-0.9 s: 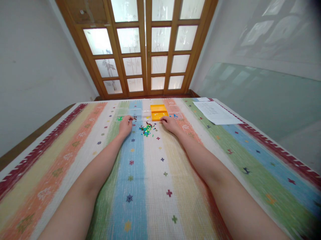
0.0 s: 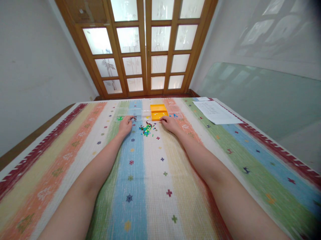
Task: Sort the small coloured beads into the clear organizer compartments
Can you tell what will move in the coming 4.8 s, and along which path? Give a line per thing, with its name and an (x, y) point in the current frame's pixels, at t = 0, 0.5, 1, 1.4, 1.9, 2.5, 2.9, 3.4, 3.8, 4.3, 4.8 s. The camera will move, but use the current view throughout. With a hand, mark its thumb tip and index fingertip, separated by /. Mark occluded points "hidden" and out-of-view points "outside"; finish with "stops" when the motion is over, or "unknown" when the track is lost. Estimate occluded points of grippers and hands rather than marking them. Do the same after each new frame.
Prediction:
left hand: (131, 121)/(135, 118) (138, 127)/(143, 126) (139, 126)/(140, 126) (137, 124)/(138, 123) (134, 121)/(135, 120) (133, 120)/(134, 118) (132, 120)/(133, 118) (132, 120)/(133, 114) (138, 125)/(140, 124) (139, 129)/(141, 129) (139, 128)/(140, 129)

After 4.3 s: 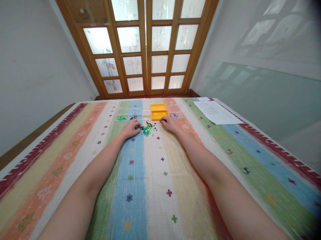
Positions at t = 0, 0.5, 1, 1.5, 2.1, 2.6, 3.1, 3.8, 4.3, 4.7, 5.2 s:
left hand: (139, 129)/(141, 129) (139, 128)/(140, 129) (139, 128)/(140, 129) (139, 128)/(141, 128) (140, 127)/(141, 127) (150, 130)/(151, 131) (143, 125)/(145, 125) (141, 126)/(143, 127) (142, 128)/(144, 128) stops
right hand: (163, 121)/(160, 122) (160, 123)/(158, 124) (155, 129)/(154, 130) (169, 115)/(167, 116) (175, 114)/(172, 113) (159, 122)/(155, 122) (155, 130)/(152, 130) (162, 120)/(161, 120) (170, 116)/(170, 114) (177, 113)/(176, 112) (177, 113)/(177, 111)

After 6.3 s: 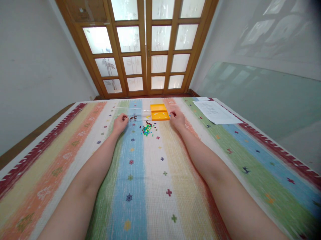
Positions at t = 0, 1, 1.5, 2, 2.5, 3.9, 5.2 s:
left hand: (128, 119)/(128, 119) (134, 121)/(135, 121) (140, 127)/(141, 128) (139, 128)/(140, 128) (138, 125)/(139, 125) (136, 124)/(139, 123) (139, 125)/(140, 125)
right hand: (172, 114)/(170, 114) (168, 116)/(166, 116) (167, 117)/(165, 117) stops

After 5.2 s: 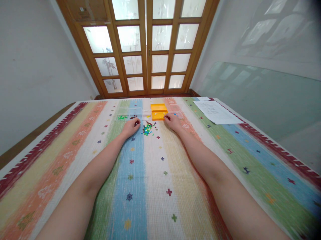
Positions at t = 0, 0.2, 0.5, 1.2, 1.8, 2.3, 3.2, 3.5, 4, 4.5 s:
left hand: (140, 125)/(141, 125) (138, 123)/(140, 123) (133, 119)/(135, 117) (137, 122)/(141, 120) (152, 129)/(156, 126) (147, 125)/(149, 124) (143, 123)/(143, 122) (145, 124)/(144, 122) (141, 124)/(144, 123) (141, 124)/(144, 124)

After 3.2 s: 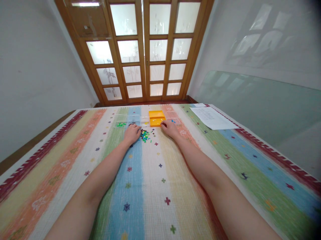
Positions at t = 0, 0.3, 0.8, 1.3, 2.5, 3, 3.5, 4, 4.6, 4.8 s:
left hand: (141, 129)/(141, 128) (143, 130)/(142, 128) (139, 130)/(143, 129) (139, 131)/(143, 130) (135, 128)/(140, 127) (130, 125)/(132, 121) (138, 131)/(142, 130) (137, 131)/(139, 130) (136, 127)/(137, 128) (134, 126)/(135, 126)

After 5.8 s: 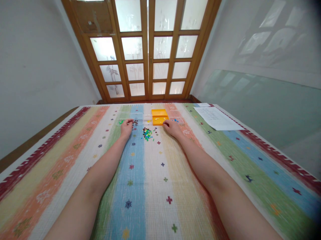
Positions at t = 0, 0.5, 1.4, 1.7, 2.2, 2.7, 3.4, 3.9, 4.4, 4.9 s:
left hand: (131, 123)/(133, 120) (135, 125)/(138, 124) (146, 137)/(151, 130) (148, 134)/(149, 130) (146, 132)/(147, 130) (148, 135)/(149, 131) (146, 133)/(148, 130) (150, 137)/(153, 137) (148, 134)/(151, 134) (149, 133)/(151, 133)
right hand: (165, 125)/(163, 125) (145, 138)/(145, 129) (152, 136)/(151, 129) (152, 135)/(152, 130) (150, 136)/(149, 131) (153, 137)/(151, 129) (158, 133)/(156, 129) (158, 132)/(156, 130) (156, 133)/(155, 133) (154, 133)/(153, 134)

